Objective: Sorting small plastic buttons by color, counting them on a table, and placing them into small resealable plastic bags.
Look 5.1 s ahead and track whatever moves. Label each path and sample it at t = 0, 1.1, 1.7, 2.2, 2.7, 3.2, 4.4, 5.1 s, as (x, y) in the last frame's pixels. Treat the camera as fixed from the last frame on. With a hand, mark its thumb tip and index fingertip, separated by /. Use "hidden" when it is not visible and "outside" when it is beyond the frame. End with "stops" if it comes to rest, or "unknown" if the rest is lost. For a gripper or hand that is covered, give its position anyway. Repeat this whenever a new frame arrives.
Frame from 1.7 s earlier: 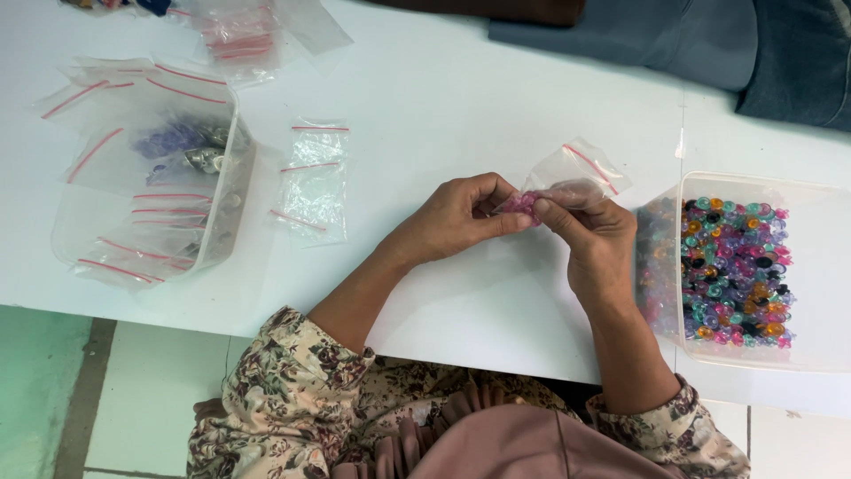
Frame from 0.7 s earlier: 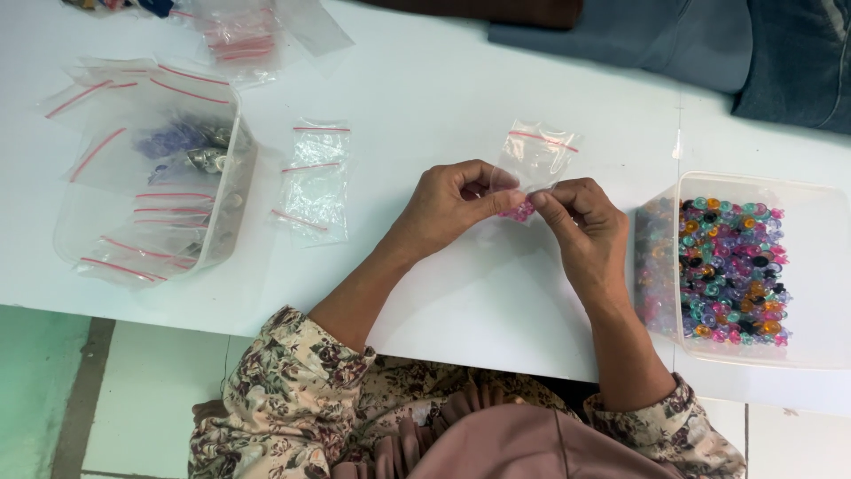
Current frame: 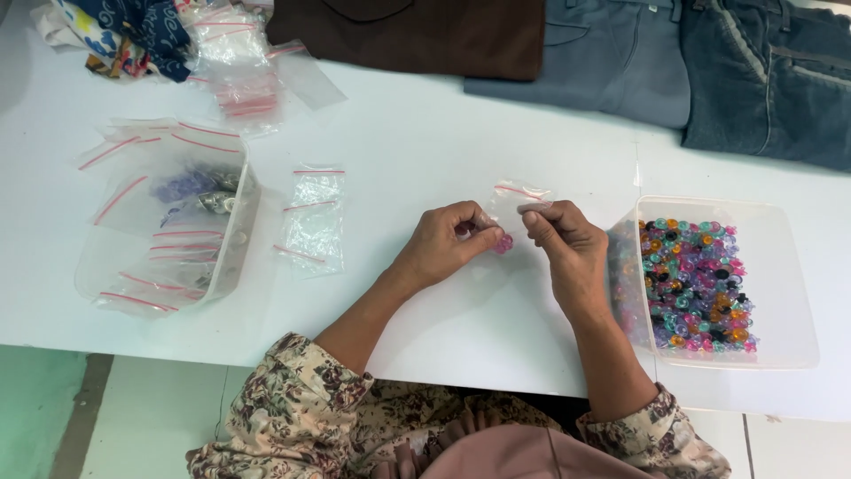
zip bag of pink buttons: (515, 213) (374, 217) (119, 226) (115, 234) stops
left hand: (502, 238)/(491, 238) (344, 206)/(352, 197) (70, 233)/(60, 227) outside (486, 219)/(497, 208) (651, 266)/(649, 270) (674, 250)/(672, 251) (468, 246)/(460, 238)
right hand: (525, 212)/(525, 222) (389, 203)/(391, 206) (53, 184)/(51, 180) (170, 163)/(149, 141) (691, 223)/(673, 205) (704, 275)/(692, 256) (696, 258)/(692, 250) (507, 253)/(505, 243)

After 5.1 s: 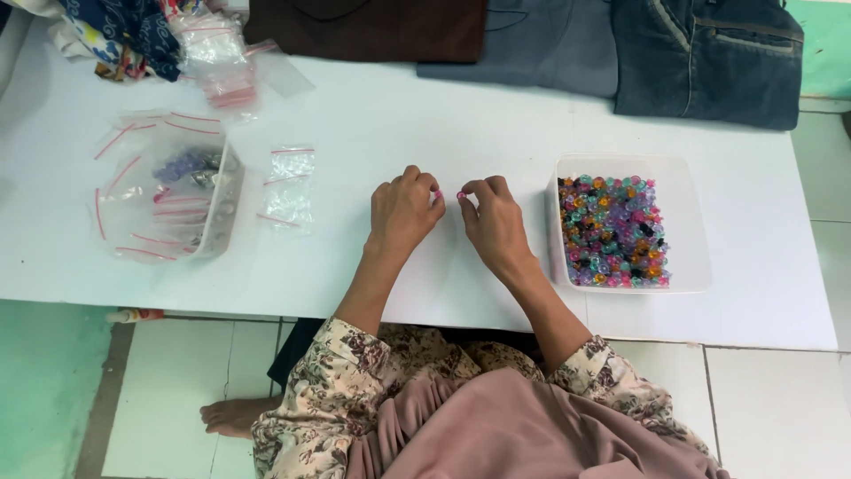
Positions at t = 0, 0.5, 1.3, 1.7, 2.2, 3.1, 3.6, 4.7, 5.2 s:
pink button: hidden hidden hidden hidden (484, 208) (451, 214) (435, 216) stops
pink button: hidden hidden hidden hidden (553, 221) (483, 217) (453, 215) stops
left hand: (437, 199)/(430, 193) (471, 175)/(471, 166) (589, 233)/(585, 244) (594, 236)/(588, 248) (487, 211)/(482, 198) (473, 214)/(477, 200) (584, 238)/(575, 231) (594, 206)/(594, 198) (432, 242)/(431, 231)
right hand: (467, 201)/(467, 193) (489, 209)/(489, 188) (615, 256)/(607, 239) (620, 228)/(620, 224) (554, 219)/(556, 207) (493, 241)/(490, 228) (591, 269)/(584, 262) (609, 226)/(607, 219) (467, 242)/(463, 234)

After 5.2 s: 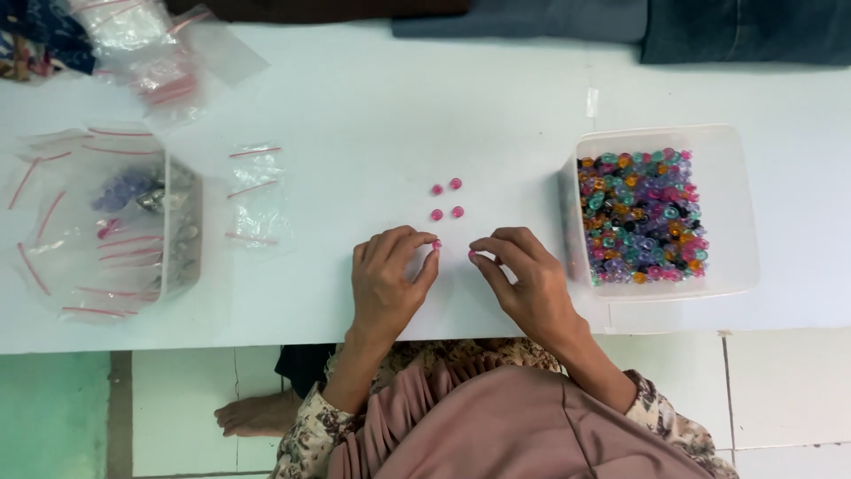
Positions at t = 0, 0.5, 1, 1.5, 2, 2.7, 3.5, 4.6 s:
pink button: (472, 253) (453, 234) stops
pink button: hidden hidden hidden hidden (560, 278) (440, 265) stops
pink button: hidden hidden hidden hidden (634, 216) (459, 259) (452, 254) (452, 254)
left hand: (435, 251)/(432, 239) (445, 244)/(444, 222) (607, 254)/(608, 247) (594, 248)/(591, 254) (567, 269)/(557, 265) (435, 266)/(423, 258) (613, 231)/(607, 224) (615, 178)/(622, 165)
right hand: (477, 253)/(472, 245) (477, 246)/(473, 232) (624, 253)/(615, 239) (619, 266)/(606, 258) (640, 224)/(643, 213) (453, 258)/(452, 249) (675, 230)/(670, 216) (657, 214)/(655, 205)

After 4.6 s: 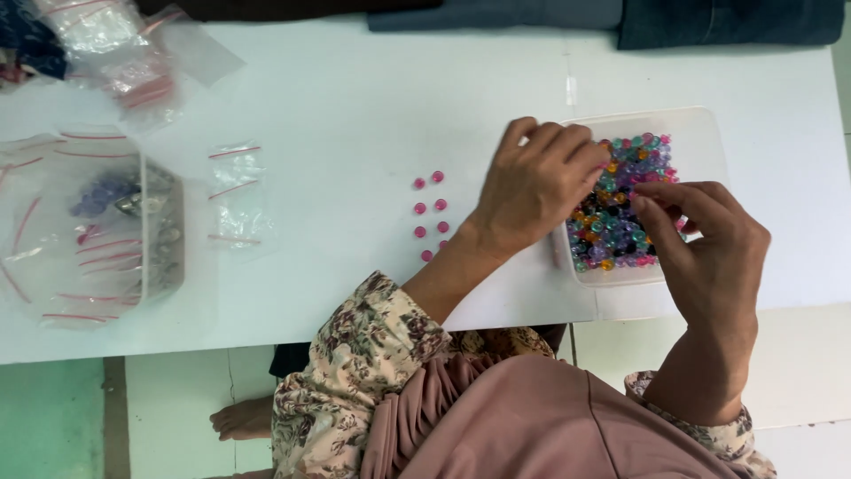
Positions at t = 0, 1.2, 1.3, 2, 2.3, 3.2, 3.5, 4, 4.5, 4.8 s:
clear zip bag with red seal: (237, 224) (237, 224) (237, 224) (237, 224) (237, 224) (246, 231) (241, 251) (390, 165) (394, 159) (396, 169)
pink button: (634, 196) (431, 161) stops
left hand: (598, 165)/(604, 152) (399, 169)/(397, 156) (394, 170)/(392, 159) (331, 183)/(330, 170) (234, 272)/(232, 262) (234, 291)/(232, 281) (232, 277)/(187, 261) (377, 169)/(373, 168) (391, 161)/(381, 166) (394, 168)/(384, 171)
right hand: (641, 199)/(639, 191) (432, 165)/(432, 155) (434, 166)/(433, 156) (394, 179)/(383, 170) (270, 230)/(242, 216) (264, 256)/(271, 248) (268, 239)/(265, 231) (411, 159)/(406, 154) (397, 175)/(401, 153) (387, 190)/(402, 169)

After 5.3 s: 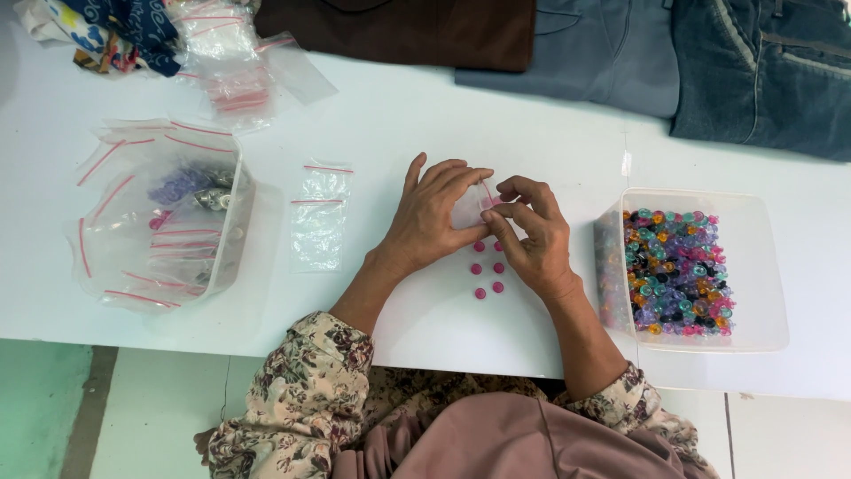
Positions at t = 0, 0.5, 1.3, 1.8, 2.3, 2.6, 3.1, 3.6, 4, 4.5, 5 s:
clear zip bag with red seal: (471, 204) (455, 187) (461, 198) (466, 202) (461, 191) (441, 170) (468, 197) (471, 204) (467, 201) (451, 186) (465, 199)
left hand: (496, 231)/(489, 172) (477, 206)/(468, 151) (481, 217)/(483, 168) (488, 223)/(485, 173) (482, 212)/(480, 163) (462, 189)/(451, 136) (486, 217)/(485, 166) (489, 223)/(490, 175) (487, 221)/(488, 173) (472, 208)/(469, 159) (482, 221)/(483, 172)
right hand: (486, 212)/(491, 219) (513, 189)/(510, 181) (507, 196)/(508, 183) (500, 201)/(502, 183) (508, 198)/(510, 183) (492, 227)/(492, 210) (513, 196)/(514, 181) (508, 202)/(507, 183) (508, 205)/(507, 191) (487, 259)/(479, 242) (506, 212)/(506, 196)

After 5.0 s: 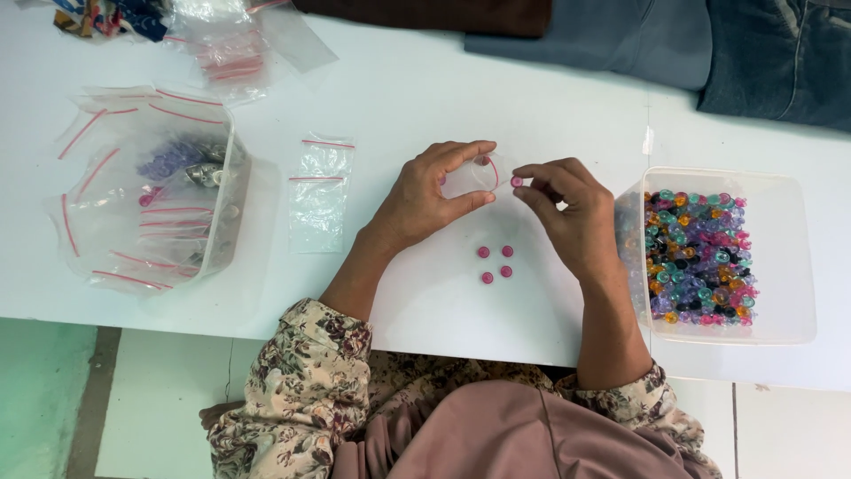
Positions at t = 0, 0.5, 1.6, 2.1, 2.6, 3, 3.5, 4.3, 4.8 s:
clear zip bag with red seal: (472, 176) (477, 187) (441, 152) (475, 187) (483, 198) (475, 185) (450, 161) (485, 200) (491, 204)
left hand: (489, 200)/(492, 146) (497, 210)/(501, 157) (462, 176)/(458, 119) (494, 213)/(499, 157) (504, 226)/(509, 173) (495, 211)/(498, 156) (473, 186)/(470, 129) (502, 228)/(510, 173) (508, 232)/(518, 179)
right hand: (515, 190)/(516, 173) (517, 186)/(516, 168) (493, 263)/(481, 241) (512, 206)/(515, 186) (516, 199)/(520, 178) (517, 201)/(516, 191) (490, 284)/(484, 270) (519, 204)/(523, 185) (536, 195)/(534, 180)

